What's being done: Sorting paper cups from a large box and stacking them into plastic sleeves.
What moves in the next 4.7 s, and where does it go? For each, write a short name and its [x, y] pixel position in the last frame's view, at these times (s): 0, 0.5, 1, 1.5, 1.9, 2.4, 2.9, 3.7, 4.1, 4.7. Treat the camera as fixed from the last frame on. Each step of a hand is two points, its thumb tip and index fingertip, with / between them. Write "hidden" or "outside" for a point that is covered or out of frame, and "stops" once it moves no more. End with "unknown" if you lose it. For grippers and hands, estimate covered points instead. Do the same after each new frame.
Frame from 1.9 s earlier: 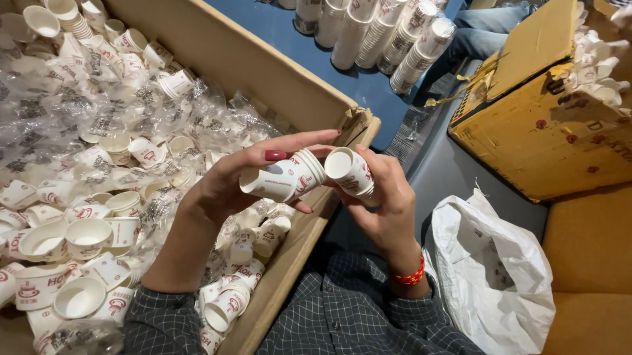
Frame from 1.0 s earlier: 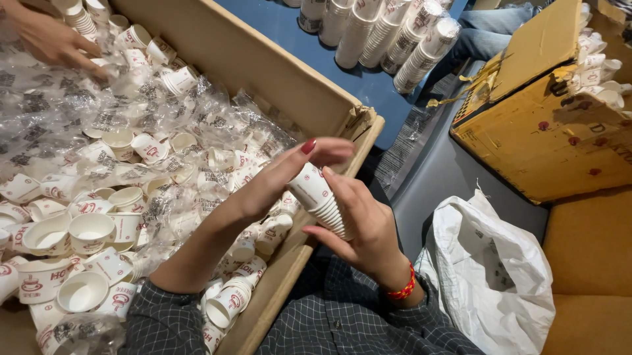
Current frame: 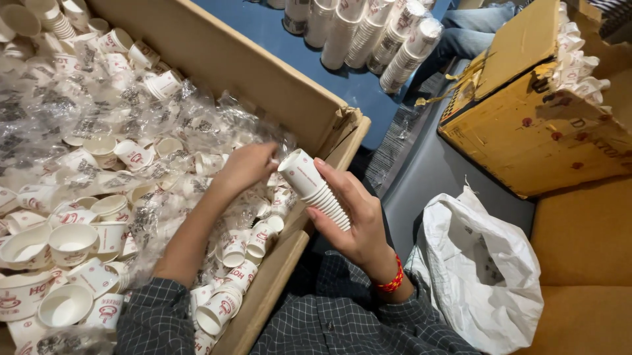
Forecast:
tall stack of paper cups: [315, 190] [316, 190] [308, 221] [308, 201] [307, 199] [308, 200] [302, 203] [324, 198] [379, 169] [409, 129]
few nested paper cups: hidden [253, 167] [270, 186] hidden hidden hidden hidden hidden hidden hidden
handful of paper cups: hidden hidden hidden hidden hidden [260, 171] [247, 135] [296, 170] [279, 156] [285, 146]
left hand: [280, 167]/[272, 156] [267, 190]/[274, 144] [266, 159]/[278, 126] [267, 128]/[309, 130] [255, 184]/[248, 155] [260, 188]/[266, 163] [221, 104]/[253, 110] [306, 182]/[309, 151] [275, 133]/[289, 133] [244, 122]/[250, 114]
right hand: [312, 209]/[321, 162] [311, 210]/[319, 164] [299, 236]/[302, 190] [309, 226]/[310, 179] [308, 224]/[310, 176] [309, 225]/[311, 176] [306, 229]/[312, 181] [316, 225]/[333, 170] [367, 201]/[383, 146] [388, 142]/[426, 125]

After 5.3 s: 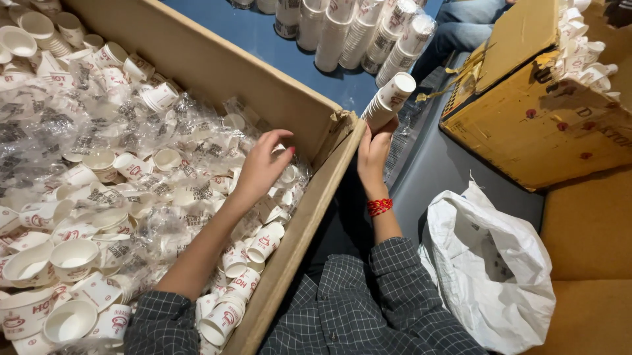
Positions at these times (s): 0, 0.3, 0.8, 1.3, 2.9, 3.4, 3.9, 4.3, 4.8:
few nested paper cups: [287, 176] [286, 170] [321, 159] [426, 88] hidden hidden hidden hidden hidden
clear plastic sleeve: hidden hidden hidden hidden hidden [273, 145] [235, 133] [315, 155] [326, 168]
left hand: [288, 146]/[290, 134] [287, 166]/[285, 149] [334, 183]/[319, 136] [322, 174]/[314, 136] [292, 186]/[291, 155] [282, 184]/[285, 164] [267, 143]/[268, 124] [307, 143]/[319, 122] [335, 104]/[362, 96]
right hand: [366, 124]/[388, 109] [369, 128]/[388, 110] [349, 173]/[366, 127] [408, 96]/[440, 77] unknown

